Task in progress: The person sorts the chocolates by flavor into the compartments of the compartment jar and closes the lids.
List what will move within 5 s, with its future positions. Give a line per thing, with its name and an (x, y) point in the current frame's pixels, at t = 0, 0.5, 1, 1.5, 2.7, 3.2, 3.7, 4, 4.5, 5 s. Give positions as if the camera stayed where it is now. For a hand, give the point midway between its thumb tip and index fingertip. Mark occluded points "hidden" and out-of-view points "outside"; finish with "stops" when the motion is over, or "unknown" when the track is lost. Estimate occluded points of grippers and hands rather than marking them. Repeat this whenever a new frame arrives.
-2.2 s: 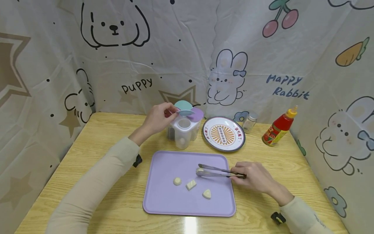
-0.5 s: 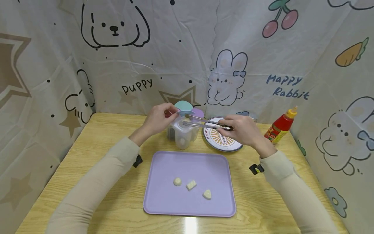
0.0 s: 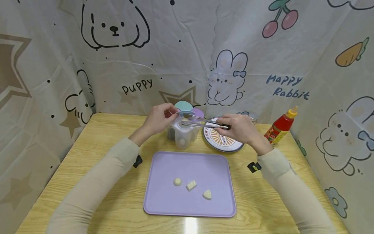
metal tongs: (206, 123) (210, 127) (219, 140) (222, 157) (213, 180) (211, 180) (212, 177) (214, 171) (218, 147) (212, 130)
rectangular white chocolate: (191, 185) (191, 185) (191, 185) (191, 185) (191, 185) (191, 183) (192, 179) (193, 170) (197, 144) (191, 127)
right hand: (214, 126) (218, 131) (228, 143) (231, 159) (221, 178) (220, 179) (222, 177) (224, 172) (227, 150) (222, 134)

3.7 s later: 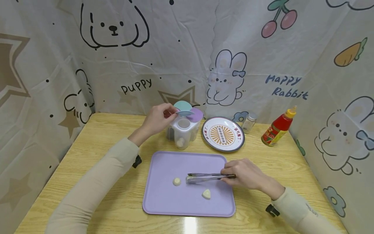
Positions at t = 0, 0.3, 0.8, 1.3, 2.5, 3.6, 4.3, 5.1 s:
metal tongs: (211, 177) (213, 170) (217, 147) (212, 130) (208, 123) (231, 169) (232, 193) (231, 194)
rectangular white chocolate: (191, 179) (192, 170) (196, 143) (190, 127) hidden hidden hidden hidden
right hand: (221, 177) (223, 171) (226, 150) (221, 134) (217, 127) (238, 171) (238, 194) (237, 197)

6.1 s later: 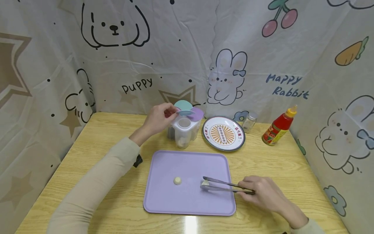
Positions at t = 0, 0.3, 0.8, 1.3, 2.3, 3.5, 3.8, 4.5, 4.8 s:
metal tongs: (228, 187) (226, 178) (222, 151) (211, 128) (209, 138) (198, 178) (197, 179) (201, 176) (208, 163)
triangular white chocolate: (205, 184) (203, 175) (199, 148) (189, 124) hidden hidden hidden hidden hidden
round white chocolate: (178, 181) (178, 181) (178, 181) (178, 181) (178, 181) (177, 181) (176, 181) (179, 177) (184, 163)
right hand: (236, 188) (233, 180) (230, 154) (220, 132) (219, 142) (208, 177) (207, 178) (212, 176) (218, 165)

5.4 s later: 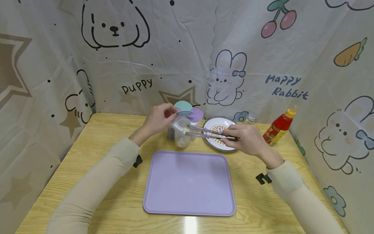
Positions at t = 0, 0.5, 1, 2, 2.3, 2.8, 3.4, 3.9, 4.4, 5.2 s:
metal tongs: (211, 134) (208, 123) (209, 125) (256, 155) (263, 158) (266, 160) (267, 160) (279, 171) stops
round white chocolate: (186, 131) (185, 121) hidden hidden hidden hidden hidden hidden hidden hidden
right hand: (221, 138) (217, 128) (220, 130) (260, 161) (268, 163) (271, 164) (270, 165) (266, 156) (235, 140) (196, 123)

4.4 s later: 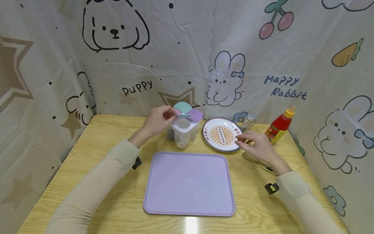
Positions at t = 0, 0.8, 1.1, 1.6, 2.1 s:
left hand: (176, 116) (176, 120) (176, 122) (177, 126) (178, 127)
right hand: (235, 140) (195, 123) (188, 125) (186, 128) (186, 129)

